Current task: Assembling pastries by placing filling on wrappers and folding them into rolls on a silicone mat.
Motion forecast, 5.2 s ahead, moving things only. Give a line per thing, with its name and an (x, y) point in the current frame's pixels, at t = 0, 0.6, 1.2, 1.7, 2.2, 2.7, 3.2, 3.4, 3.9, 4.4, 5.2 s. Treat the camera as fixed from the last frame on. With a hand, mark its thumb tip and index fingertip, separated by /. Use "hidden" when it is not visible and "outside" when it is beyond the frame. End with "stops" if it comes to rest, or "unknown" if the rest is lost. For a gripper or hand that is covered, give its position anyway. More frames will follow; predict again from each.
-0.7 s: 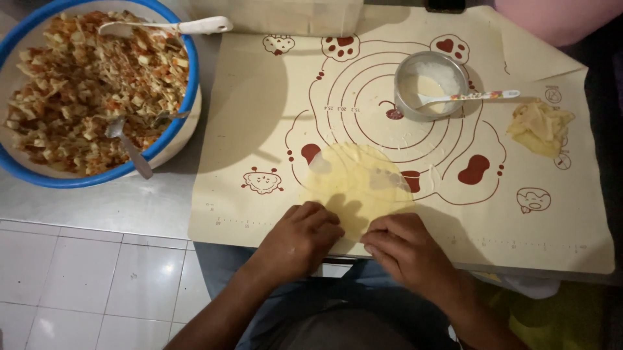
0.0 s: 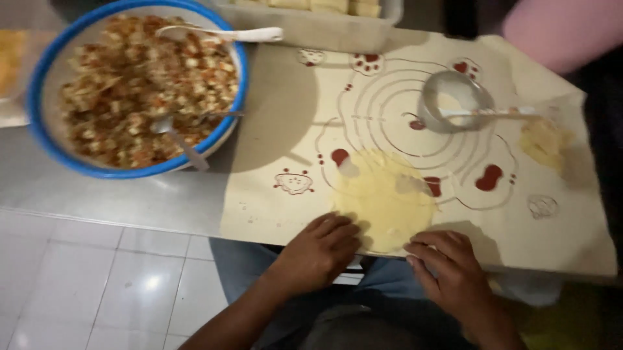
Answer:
metal utensil with a broad handle: (178, 142) (178, 142) (178, 142) (178, 142) (178, 142) (168, 133) (91, 52) (112, 62) (118, 76) (128, 76) (100, 89)
metal spoon: (220, 115) (220, 115) (220, 115) (220, 115) (220, 115) (208, 120) (185, 47) (214, 77) (234, 99) (231, 110) (341, 112)
left hand: (356, 254)/(357, 244) (363, 269)/(370, 239) (390, 266)/(393, 222) (391, 265)/(395, 225) (384, 271)/(393, 231) (203, 160)/(209, 148) (79, 75)/(59, 57) (90, 82)/(79, 65) (94, 83)/(87, 69) (106, 83)/(99, 69) (75, 105)/(68, 101)
right hand: (410, 257)/(407, 247) (397, 273)/(398, 247) (400, 253)/(399, 239) (398, 249)/(398, 236) (390, 257)/(393, 233) (220, 126)/(209, 116) (209, 39)/(207, 45) (236, 64)/(235, 76) (229, 78)/(241, 93) (245, 85)/(253, 93) (358, 96)/(344, 94)

